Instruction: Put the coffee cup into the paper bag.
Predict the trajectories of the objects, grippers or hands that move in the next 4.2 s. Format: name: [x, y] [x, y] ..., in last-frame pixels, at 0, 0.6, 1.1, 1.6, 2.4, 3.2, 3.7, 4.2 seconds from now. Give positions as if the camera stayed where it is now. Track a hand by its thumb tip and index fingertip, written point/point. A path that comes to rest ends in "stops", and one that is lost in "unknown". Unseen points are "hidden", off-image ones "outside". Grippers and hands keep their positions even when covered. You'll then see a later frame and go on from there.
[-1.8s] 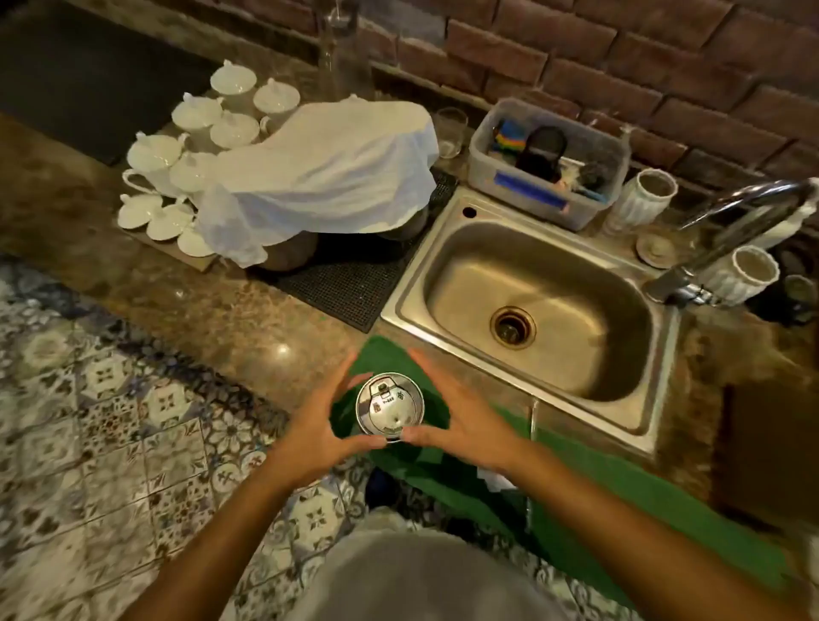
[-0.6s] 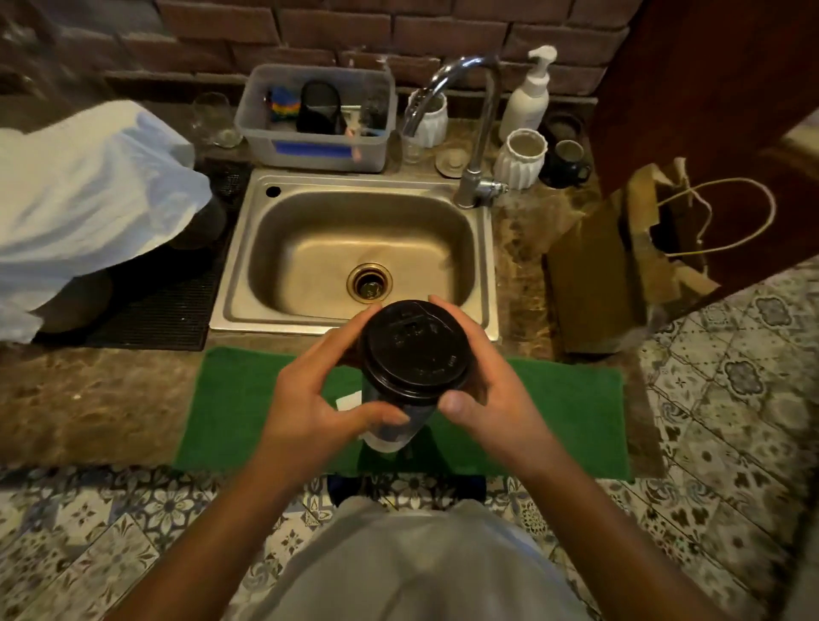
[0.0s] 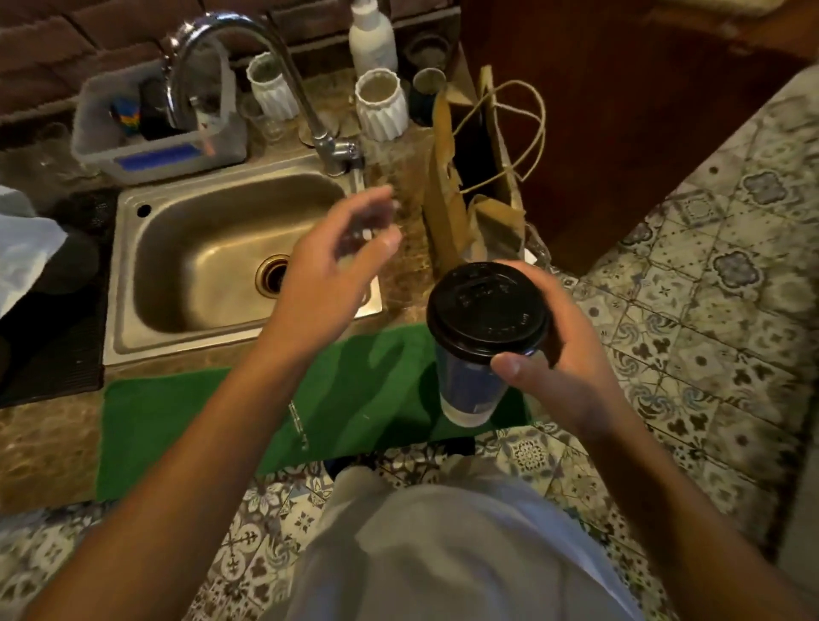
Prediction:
blue coffee cup with black lid: [481, 339] [575, 327] [577, 239] [433, 297] [426, 320] [398, 322] [399, 312] [399, 312]
brown paper bag with handles: [473, 198] [460, 203] [432, 316] [424, 354] [408, 335] [415, 337] [409, 340] [448, 307]
left hand: [390, 238]/[387, 193] [431, 181]/[419, 154] [413, 318]/[411, 240] [360, 350]/[356, 269] [314, 329]/[300, 260] [312, 341]/[290, 273] [316, 382]/[286, 318] [190, 430]/[162, 395]
right hand: [490, 356]/[493, 259] [591, 350]/[590, 254] [654, 214]/[578, 173] [431, 356]/[438, 226] [432, 365]/[400, 269] [423, 343]/[383, 270] [321, 299]/[321, 225] [181, 442]/[161, 374]

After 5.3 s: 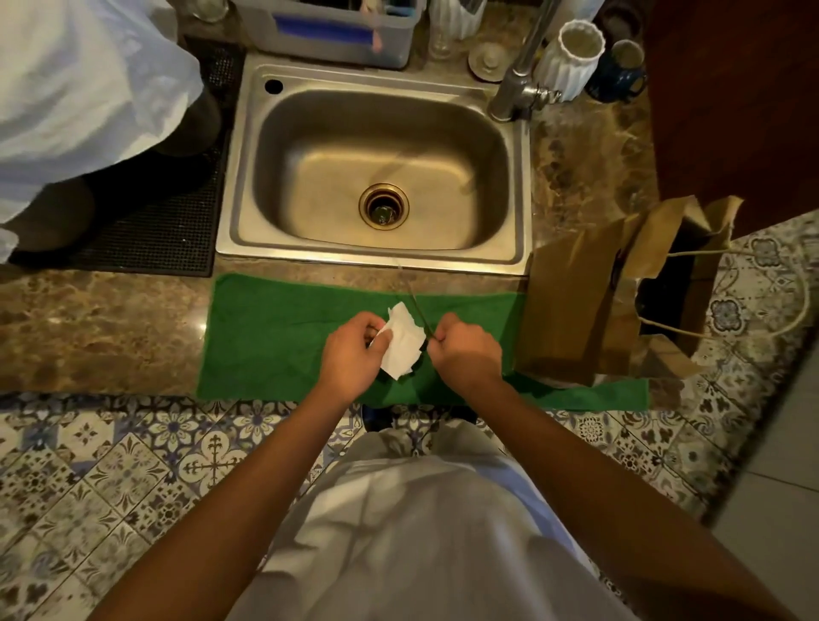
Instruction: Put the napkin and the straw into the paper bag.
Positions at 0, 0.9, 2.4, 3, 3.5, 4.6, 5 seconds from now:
brown paper bag with handles: [614, 297] [614, 297] [563, 314] [569, 309] [565, 308] stops
white paper napkin: [401, 341] outside [684, 307] [685, 341] [761, 350] hidden hidden
thin wrapped straw: [417, 307] outside [776, 242] [756, 273] outside [742, 319] hidden
left hand: [386, 331]/[383, 332] [764, 320]/[792, 213] [592, 257]/[590, 221] [600, 264]/[590, 224] [605, 271]/[601, 228] [597, 272]/[591, 228] [638, 279]/[604, 227]
right hand: [436, 333]/[442, 332] outside [695, 310]/[681, 289] [703, 327]/[681, 324] outside [679, 316]/[662, 299] [737, 289]/[740, 291]

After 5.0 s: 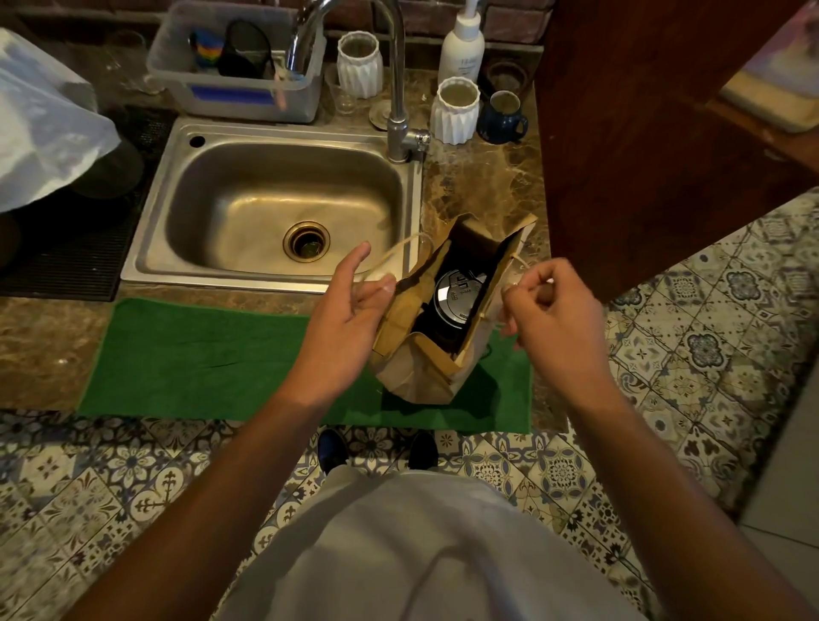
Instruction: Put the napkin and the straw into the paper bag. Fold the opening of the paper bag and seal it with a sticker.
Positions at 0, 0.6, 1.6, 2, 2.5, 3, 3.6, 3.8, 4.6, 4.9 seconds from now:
brown paper bag with handles: [438, 320] [440, 311] [396, 346] [394, 354] [404, 364] [404, 369] [403, 386] [402, 388] [405, 382] [394, 387]
left hand: [391, 278]/[371, 234] [407, 329]/[403, 279] [342, 335]/[356, 299] [321, 337]/[333, 307] [329, 331]/[348, 333] [386, 343]/[363, 343] [391, 354]/[366, 356] [396, 360]/[387, 351] [349, 367]/[353, 353] [351, 362]/[354, 349]
right hand: [511, 290]/[514, 292] [447, 334]/[430, 313] [458, 307]/[445, 280] [460, 312]/[440, 289] [472, 326]/[456, 319] [468, 326]/[449, 329] [392, 345]/[387, 338] [393, 346]/[384, 340] [437, 361]/[434, 344] [364, 352]/[368, 345]

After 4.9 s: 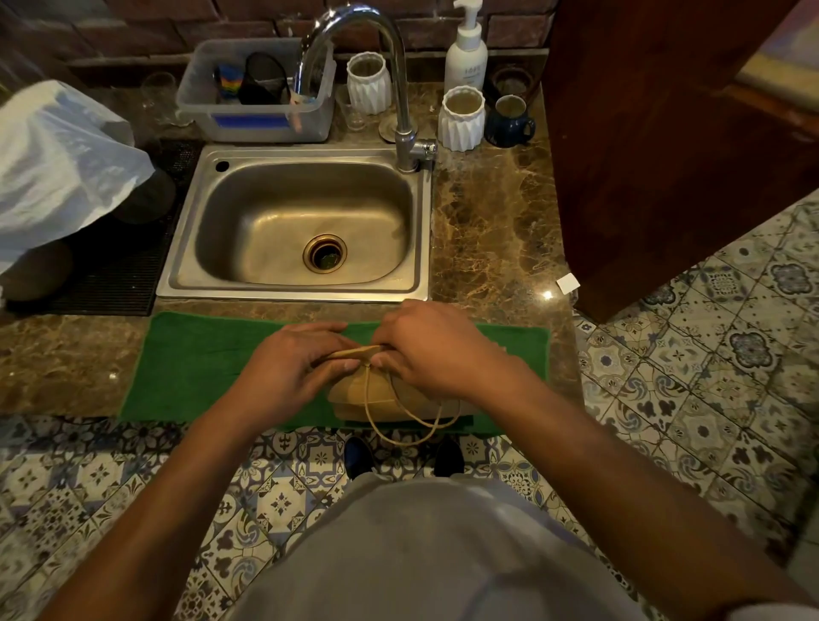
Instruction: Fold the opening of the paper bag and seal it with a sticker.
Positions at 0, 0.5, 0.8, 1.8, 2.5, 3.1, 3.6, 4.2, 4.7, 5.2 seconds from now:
brown paper bag with handles: [399, 387] [408, 372] [410, 373] [410, 377] [413, 357] [413, 344] [413, 341] [414, 343] [412, 344] [398, 361]
small white square sticker: [567, 283] [567, 283] [567, 283] [567, 283] [566, 283] [566, 284] [565, 284] [565, 284] [564, 286] [546, 261]
left hand: [357, 362]/[362, 351] [345, 354]/[352, 342] [371, 350]/[378, 343] [378, 348]/[387, 328] [362, 345]/[370, 317] [360, 343]/[368, 316] [359, 337]/[367, 311] [359, 340]/[366, 310] [357, 340]/[363, 311] [354, 362]/[346, 378]
right hand: [368, 352]/[374, 346] [460, 345]/[460, 338] [448, 346]/[449, 342] [412, 337]/[413, 329] [548, 292]/[553, 276] [572, 276]/[572, 280] [574, 276]/[571, 278] [573, 276]/[571, 276] [573, 277]/[572, 278] [555, 256]/[554, 252]

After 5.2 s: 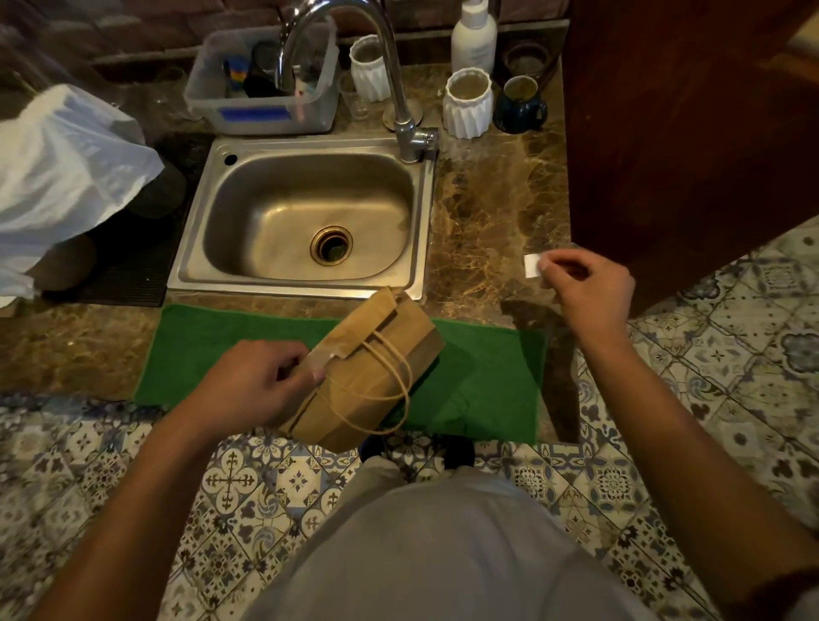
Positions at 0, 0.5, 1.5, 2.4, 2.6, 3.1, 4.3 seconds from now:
brown paper bag with handles: [366, 369] [342, 354] [321, 356] [325, 361] [322, 359] [308, 386] [337, 373]
small white square sticker: [534, 265] [359, 334] [297, 350] [303, 356] [296, 352] [299, 361] [317, 347]
left hand: [320, 368]/[311, 385] [321, 355]/[326, 358] [309, 377]/[325, 344] [319, 363]/[330, 356] [312, 345]/[322, 358] [317, 352]/[301, 377] [320, 332]/[323, 336]
right hand: [544, 260]/[544, 254] [367, 330]/[386, 329] [313, 357]/[329, 352] [309, 350]/[357, 379] [318, 342]/[351, 379] [315, 352]/[320, 315] [322, 347]/[337, 337]

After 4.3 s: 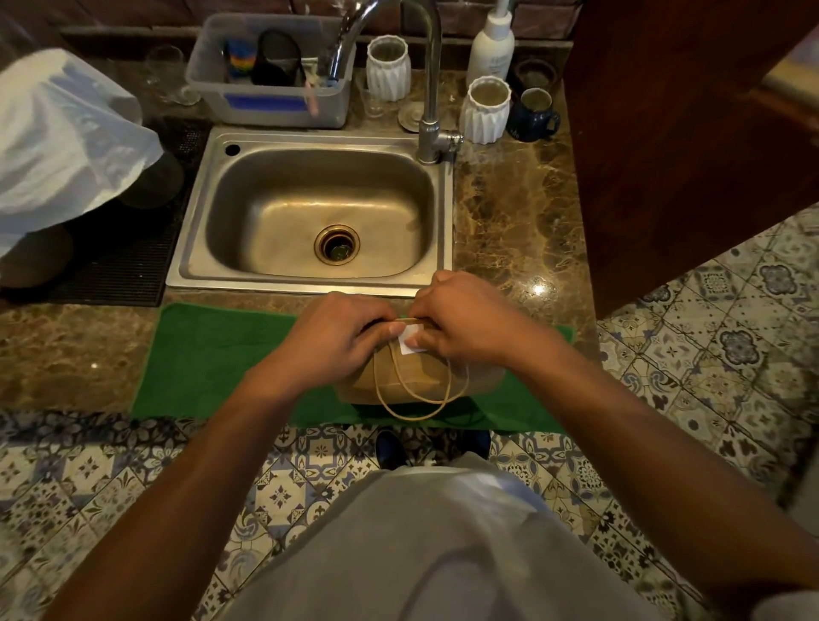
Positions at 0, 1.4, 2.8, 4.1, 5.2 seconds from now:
left hand: [404, 323]/[397, 329] [408, 320]/[400, 324] [401, 325]/[399, 330] [364, 339]/[371, 330] [351, 337]/[360, 313]
right hand: [401, 339]/[409, 330] [398, 336]/[427, 322] [410, 327]/[415, 325] [428, 343]/[434, 318] [458, 337]/[457, 313]

